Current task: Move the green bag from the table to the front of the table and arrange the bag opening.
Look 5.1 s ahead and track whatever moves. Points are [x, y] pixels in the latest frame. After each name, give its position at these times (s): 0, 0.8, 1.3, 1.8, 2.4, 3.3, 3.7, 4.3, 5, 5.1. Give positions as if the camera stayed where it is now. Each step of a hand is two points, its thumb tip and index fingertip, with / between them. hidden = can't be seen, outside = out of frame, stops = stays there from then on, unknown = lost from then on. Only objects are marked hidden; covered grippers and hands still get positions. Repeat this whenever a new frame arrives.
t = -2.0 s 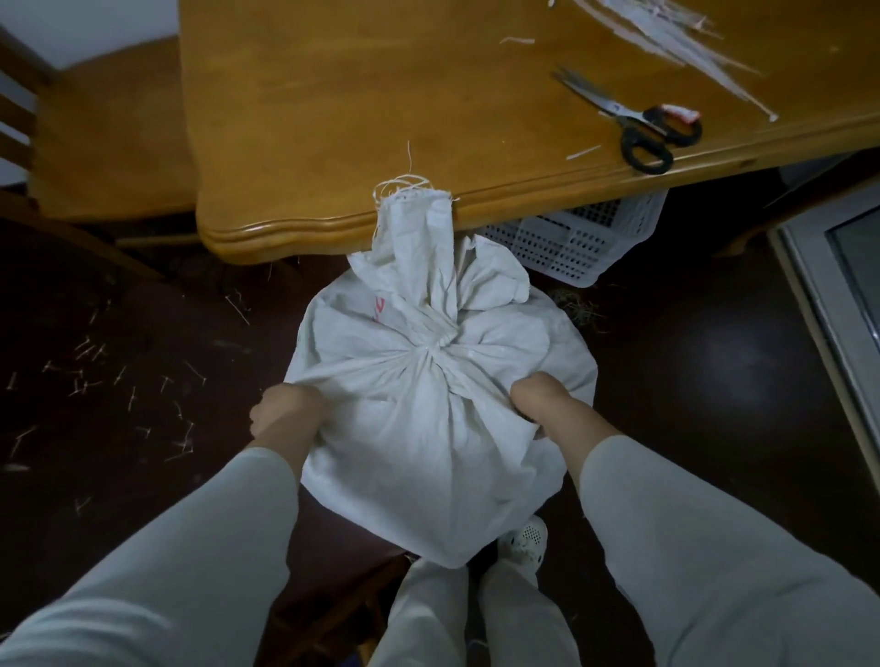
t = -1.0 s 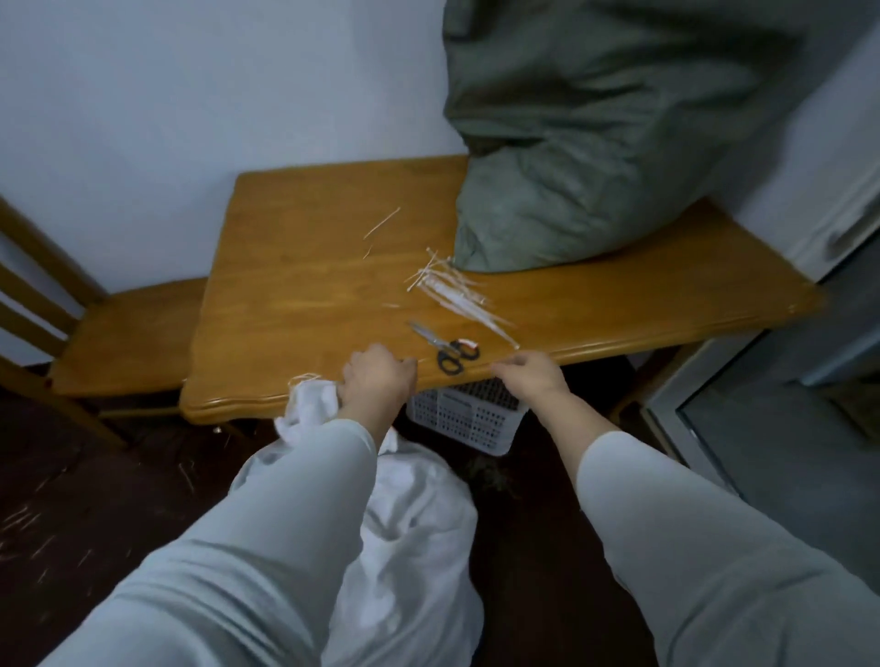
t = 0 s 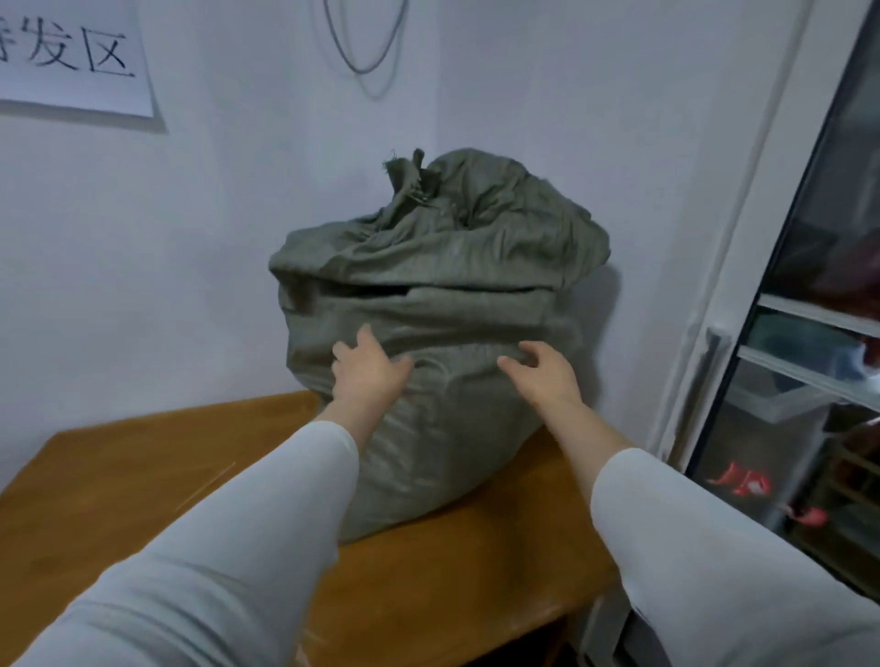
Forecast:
green woven sack: [437, 337] [442, 349] [445, 329] [432, 338] [431, 340] [439, 351] [440, 349] [441, 337] [456, 301] [466, 295]
left hand: [409, 350]/[361, 319] [453, 248]/[383, 199] [483, 240]/[448, 238] [479, 236]/[451, 164] [464, 238]/[436, 212] [454, 247]/[416, 210] [441, 238]/[414, 216] [423, 229]/[402, 222] [399, 147]/[396, 152] [397, 133]/[394, 139]
right hand: [498, 354]/[519, 340] [473, 224]/[491, 212] [516, 189]/[519, 184] [470, 216]/[466, 227] [469, 231]/[463, 228] [497, 243]/[500, 232] [520, 242]/[521, 249] [520, 223]/[527, 232] [550, 180]/[554, 186] [558, 168]/[564, 173]

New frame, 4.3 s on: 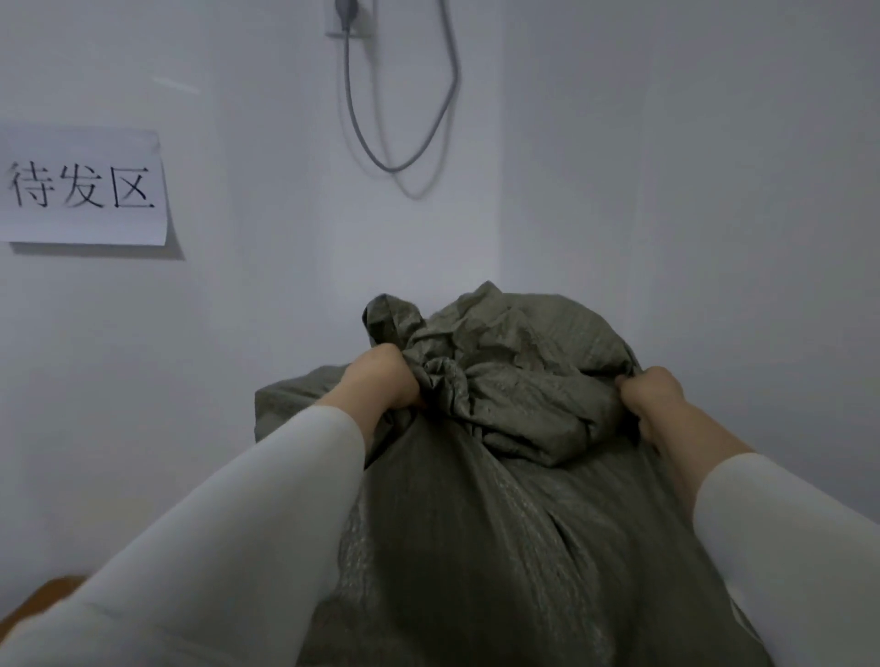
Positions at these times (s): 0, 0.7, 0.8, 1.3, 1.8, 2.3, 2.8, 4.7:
green woven sack: [509, 502] [525, 476] [535, 480] outside hidden hidden hidden hidden
left hand: [428, 397]/[400, 381] [355, 281]/[360, 285] [335, 263]/[341, 270] outside unknown
right hand: [621, 374]/[636, 384] [677, 313]/[687, 319] [695, 294]/[709, 300] outside unknown

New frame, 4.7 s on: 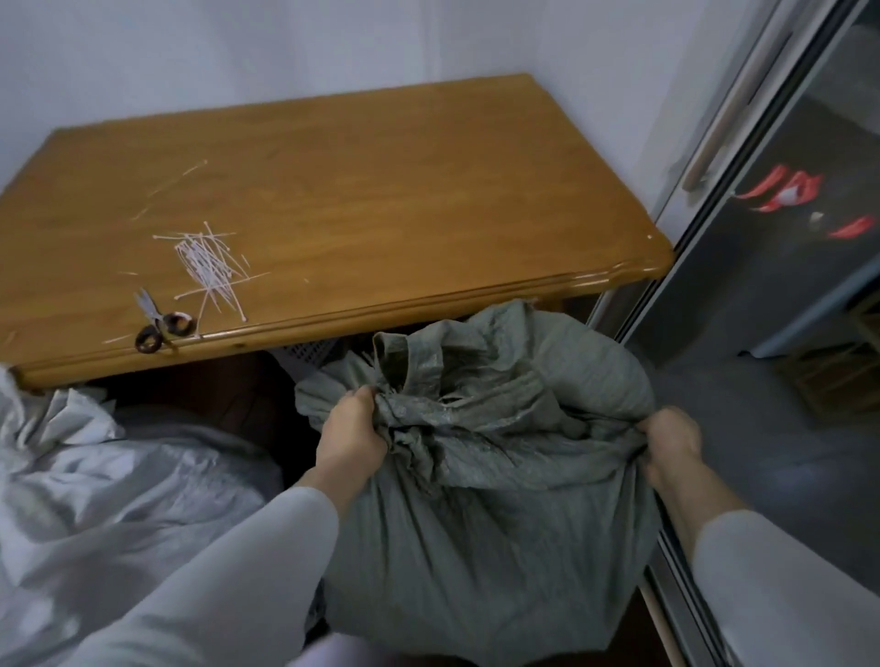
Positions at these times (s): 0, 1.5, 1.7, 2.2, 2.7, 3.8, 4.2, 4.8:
green woven sack: [488, 481] [391, 483] [390, 487] [430, 495] [482, 500] [494, 483] [495, 471] [499, 471]
left hand: [377, 423]/[381, 391] [334, 457]/[337, 453] [357, 494]/[342, 443] [394, 431]/[364, 379] [494, 398]/[469, 314] [463, 336]/[467, 342] [454, 325]/[450, 321] [475, 361]/[466, 345]
right hand: [638, 434]/[634, 419] [396, 438]/[402, 437] [415, 433]/[421, 431] [488, 397]/[477, 373] [580, 367]/[550, 342] [529, 329]/[527, 307] [539, 328]/[538, 309] [561, 341]/[559, 314]

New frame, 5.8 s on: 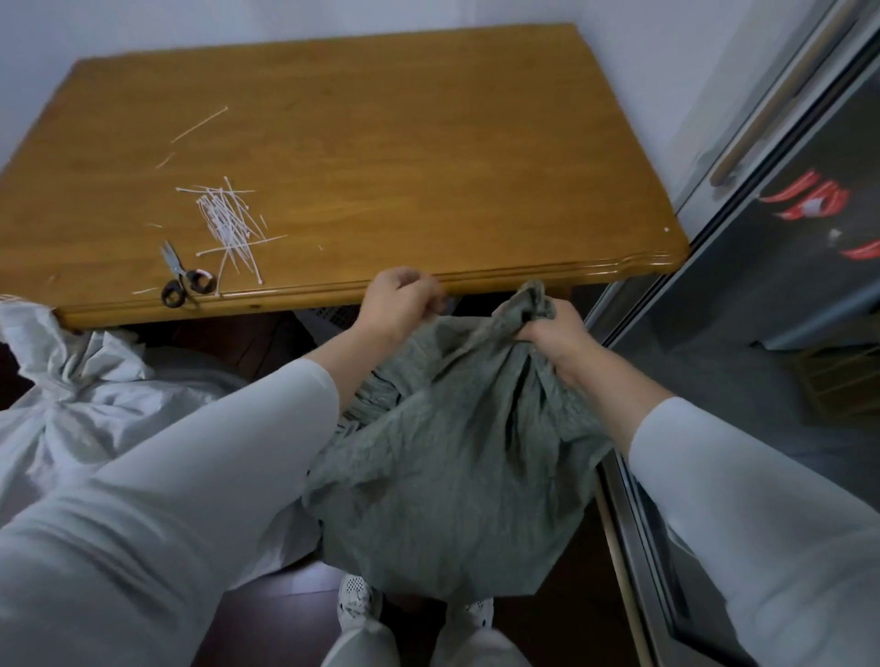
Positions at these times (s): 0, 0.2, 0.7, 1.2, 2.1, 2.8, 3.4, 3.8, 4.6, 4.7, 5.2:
left hand: [434, 292]/[443, 303] [441, 382]/[443, 362] [464, 362]/[465, 352] [437, 351]/[450, 347] [449, 339]/[442, 298] [442, 307]/[456, 308] [416, 360]/[421, 376] [445, 374]/[430, 385] [425, 388]/[416, 382] [426, 388]/[418, 373] [436, 384]/[439, 385]
right hand: [497, 328]/[495, 316] [506, 334]/[505, 319] [516, 337]/[510, 319] [526, 333]/[521, 319] [511, 335]/[505, 314] [434, 348]/[465, 297] [462, 334]/[462, 319] [465, 333]/[467, 324] [475, 337]/[474, 325] stops

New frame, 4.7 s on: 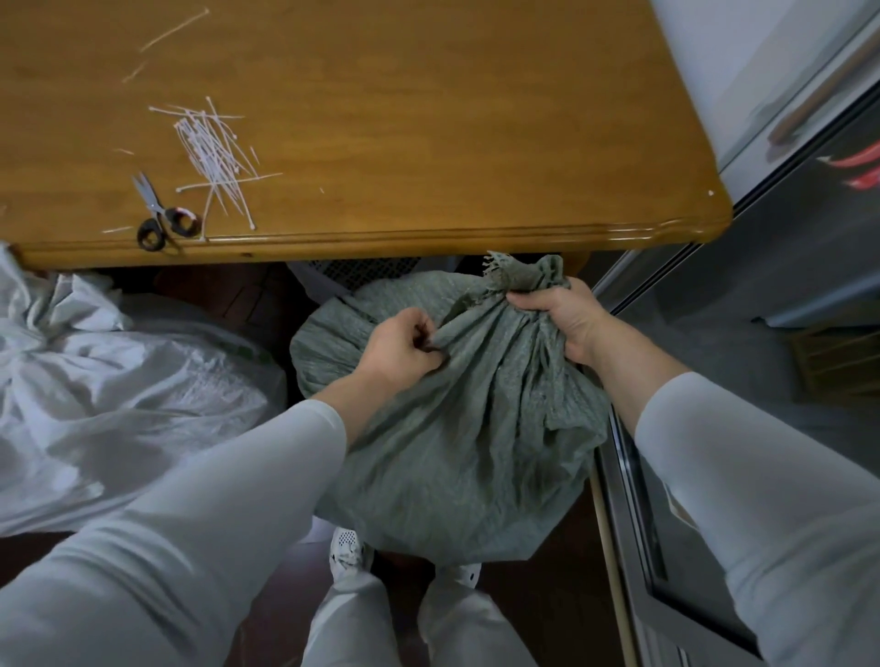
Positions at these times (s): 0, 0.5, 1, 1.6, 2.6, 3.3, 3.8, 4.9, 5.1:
green woven sack: [461, 419] [462, 421] [465, 422] [453, 412] [413, 416] [421, 422] [414, 413] stops
left hand: [442, 358]/[435, 341] [454, 354]/[458, 356] [459, 343]/[454, 315] [400, 258]/[399, 262] [384, 298]/[397, 311] [405, 358]/[392, 352] [339, 286]/[338, 280] [374, 328]/[350, 339] [347, 349]/[335, 337]
right hand: [504, 304]/[503, 289] [506, 307]/[506, 290] [518, 317]/[513, 298] [499, 305]/[500, 281] [428, 318]/[435, 296] [449, 328]/[453, 308] [434, 307]/[444, 286] [449, 313]/[450, 287] [451, 310]/[454, 285]

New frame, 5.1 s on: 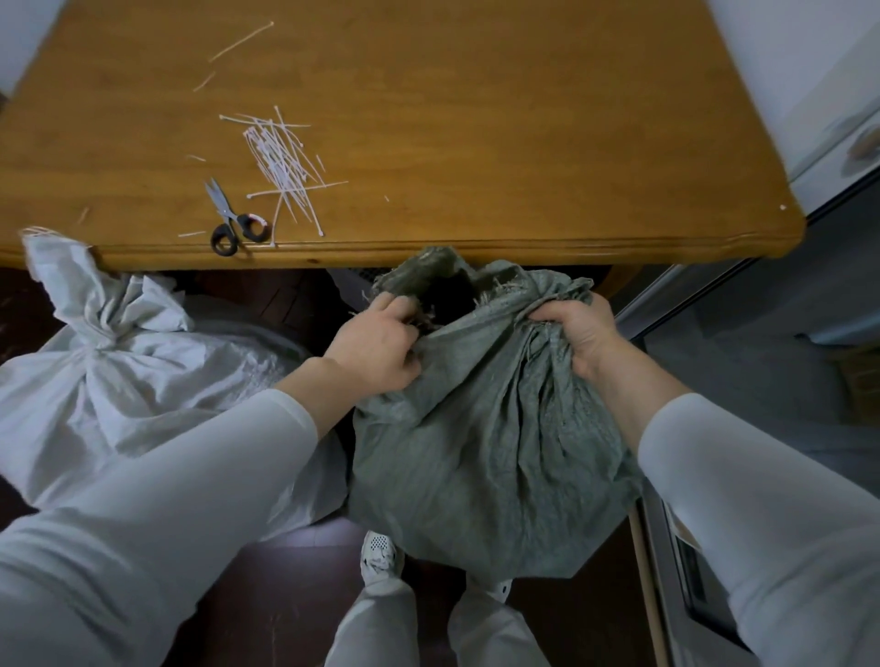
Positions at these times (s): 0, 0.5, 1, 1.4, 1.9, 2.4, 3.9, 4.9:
green woven sack: [488, 426] [487, 425] [486, 422] [468, 429] [445, 428] [442, 425] [425, 425] [471, 447]
left hand: [420, 358]/[405, 345] [408, 312]/[393, 318] [421, 293]/[418, 262] [446, 289]/[451, 306] [438, 292]/[433, 307] [411, 359]/[409, 299] [411, 327]/[412, 312] [492, 380]/[468, 357]
right hand: [527, 322]/[530, 297] [534, 331]/[534, 303] [525, 322]/[541, 288] [468, 303]/[476, 285] [445, 304]/[420, 316] [450, 320]/[453, 303] [423, 336]/[426, 309] unknown

